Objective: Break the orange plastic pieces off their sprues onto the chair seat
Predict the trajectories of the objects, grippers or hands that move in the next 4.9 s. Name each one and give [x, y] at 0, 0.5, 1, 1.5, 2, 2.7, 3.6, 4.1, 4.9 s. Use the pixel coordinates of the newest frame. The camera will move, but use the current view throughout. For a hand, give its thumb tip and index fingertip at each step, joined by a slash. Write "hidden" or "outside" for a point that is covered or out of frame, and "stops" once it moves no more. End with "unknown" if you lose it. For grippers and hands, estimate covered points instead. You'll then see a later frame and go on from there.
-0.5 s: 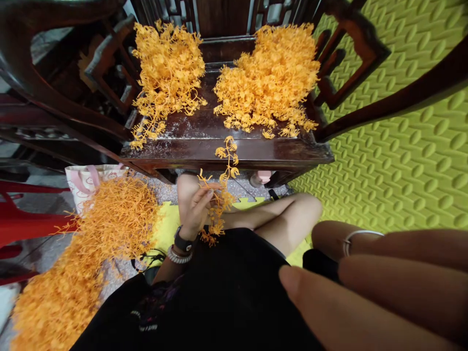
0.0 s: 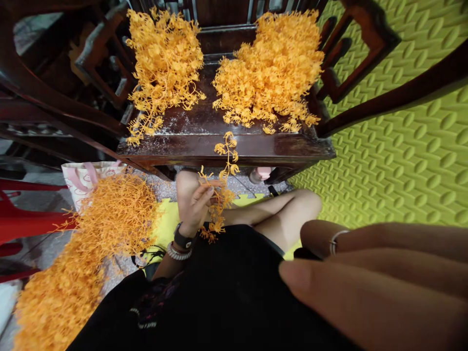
orange plastic branched sprue: [219, 191] [218, 190] [218, 189] [241, 193] [191, 196] [212, 220] [222, 295] [202, 289] [199, 190]
small orange plastic piece: hidden hidden hidden hidden [273, 230] hidden [452, 346] [322, 239] [266, 135]
left hand: [212, 188]/[216, 185] [210, 190]/[214, 186] [214, 195]/[219, 191] [232, 208]/[231, 219] [185, 191]/[186, 200] [216, 204]/[224, 205] [216, 269]/[204, 280] [183, 275]/[190, 271] [181, 141]/[199, 141]

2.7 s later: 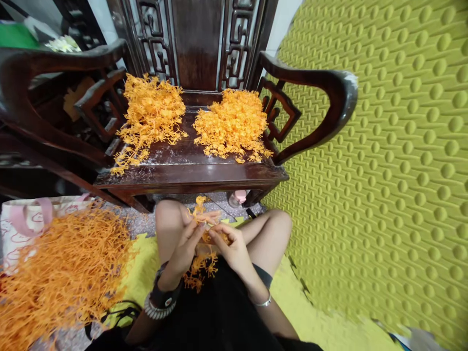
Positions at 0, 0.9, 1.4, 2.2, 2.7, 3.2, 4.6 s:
orange plastic branched sprue: [201, 239] [218, 319] [197, 320] [190, 209] [187, 187] [188, 187] [192, 190]
small orange plastic piece: hidden [370, 288] [290, 237] [239, 163] hidden hidden hidden
left hand: [205, 222]/[212, 223] [210, 287]/[197, 309] [176, 304]/[182, 302] [179, 166]/[190, 167] [191, 162]/[188, 171] [195, 167]/[187, 177] [190, 158]/[183, 173]
right hand: [212, 230]/[212, 236] [356, 283]/[351, 289] [293, 220]/[289, 233] [234, 165]/[230, 164] [195, 187]/[192, 178] [194, 197]/[201, 190] [213, 214]/[215, 228]

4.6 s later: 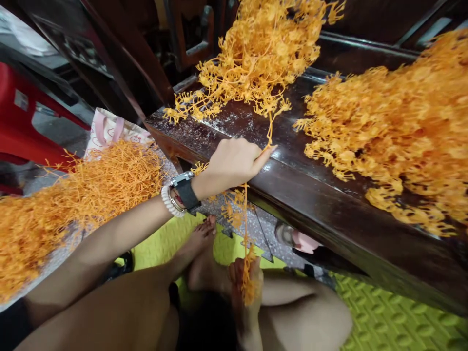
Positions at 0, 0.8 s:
right hand: [254, 253]/[242, 270] [241, 281]/[228, 302]

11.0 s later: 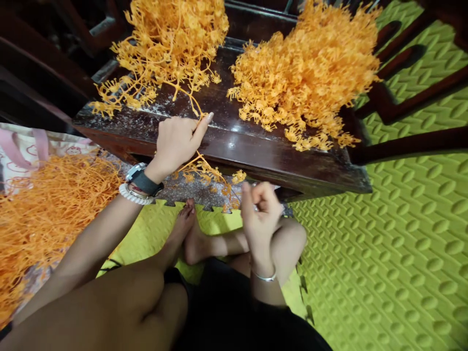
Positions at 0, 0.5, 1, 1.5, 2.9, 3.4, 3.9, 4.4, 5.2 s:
orange plastic branched sprue: [203, 164] [202, 164] [205, 164] [201, 169] [203, 167] [207, 166] [205, 162] [201, 162] [199, 173]
small bunch of orange plastic pieces: hidden [238, 179] [235, 205] [218, 220] [210, 247] [301, 207] [276, 122] hidden hidden
left hand: [210, 116]/[194, 140] [211, 115]/[196, 141] [212, 115]/[194, 141] [214, 116]/[191, 141] [205, 111]/[198, 128] [205, 110]/[197, 132] [205, 110]/[200, 131] [207, 110]/[200, 132] [206, 114]/[199, 126]
right hand: [244, 186]/[250, 206] [223, 182]/[222, 176] [241, 189]/[234, 192] [224, 208]/[218, 225] [223, 247]/[213, 260] [287, 213]/[274, 199] [267, 121]/[266, 113] [208, 198]/[220, 183] [215, 226]/[216, 243]

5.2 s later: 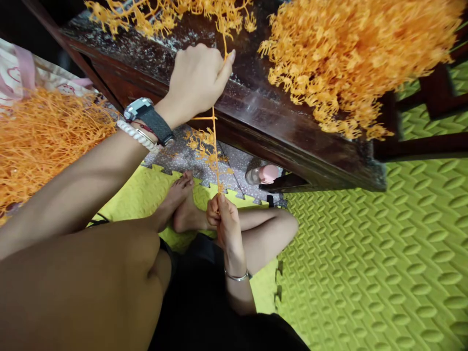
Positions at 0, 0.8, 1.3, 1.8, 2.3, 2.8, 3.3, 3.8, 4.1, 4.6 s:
orange plastic branched sprue: [214, 132] [215, 136] [215, 136] [224, 127] [224, 129] [224, 126] [224, 127] [218, 123] [224, 127] [211, 126]
small orange plastic piece: hidden [219, 218] [224, 222] [225, 255] [402, 165] hidden hidden hidden hidden hidden
left hand: [239, 53]/[222, 79] [246, 53]/[227, 79] [240, 53]/[219, 81] [238, 48]/[219, 79] [239, 51]/[216, 93] [241, 47]/[220, 90] [240, 49]/[221, 89] [244, 45]/[221, 87] stops
right hand: [220, 193]/[216, 212] [231, 213]/[218, 232] [236, 219]/[220, 238] [232, 246]/[224, 264] [394, 164]/[381, 155] [404, 114]/[393, 116] [252, 175]/[248, 169] [205, 200]/[201, 206] [214, 199]/[221, 189] [210, 185]/[208, 198]

